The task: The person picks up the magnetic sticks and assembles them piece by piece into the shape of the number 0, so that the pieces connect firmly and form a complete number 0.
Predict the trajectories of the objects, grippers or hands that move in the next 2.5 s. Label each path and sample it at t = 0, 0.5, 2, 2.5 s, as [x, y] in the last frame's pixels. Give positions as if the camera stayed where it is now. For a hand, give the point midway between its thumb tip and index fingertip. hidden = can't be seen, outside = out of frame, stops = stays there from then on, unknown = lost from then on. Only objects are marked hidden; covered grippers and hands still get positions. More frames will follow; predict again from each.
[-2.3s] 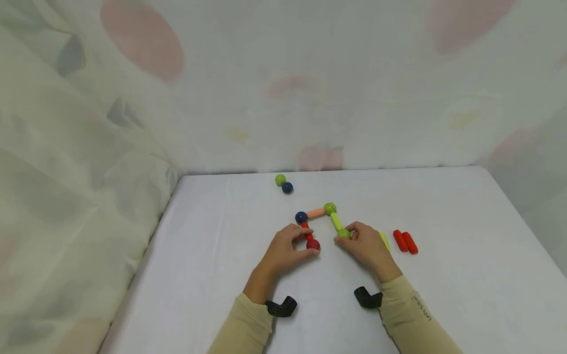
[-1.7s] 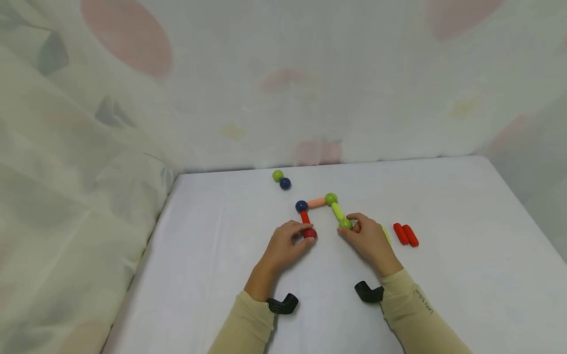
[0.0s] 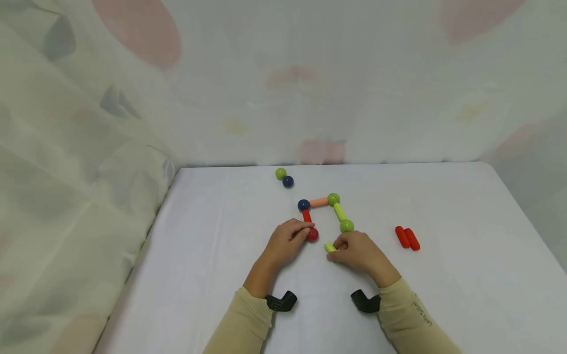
yellow-green magnetic stick: [331, 249] [319, 250] [314, 253] [315, 252]
right hand: [327, 256] [312, 254] [308, 254] [368, 228]

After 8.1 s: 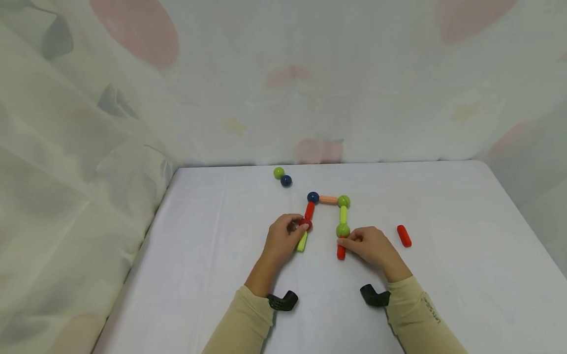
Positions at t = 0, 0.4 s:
right hand: [339, 245] [338, 229]

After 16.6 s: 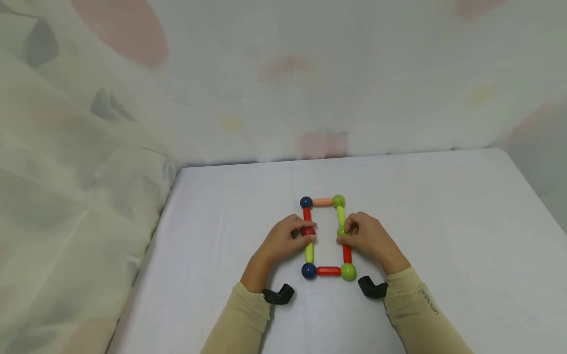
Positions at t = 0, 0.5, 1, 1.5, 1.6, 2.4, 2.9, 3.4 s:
red magnetic stick: [347, 253] [346, 252] [346, 255] [345, 252] [345, 252] [346, 245] [344, 242] [343, 240]
red magnetic stick: [329, 271] [328, 271] [328, 271] [329, 270] [329, 270] [331, 265] [329, 262] [328, 259]
green magnetic ball: [348, 271] [348, 271] [348, 272] [348, 270] [348, 270] [350, 265] [349, 261] [347, 259]
left hand: [310, 233] [309, 233] [309, 233] [309, 233] [309, 233] [308, 229] [306, 225] [305, 223]
right hand: [337, 236] [337, 237] [338, 238] [339, 236] [339, 236] [333, 222] stops

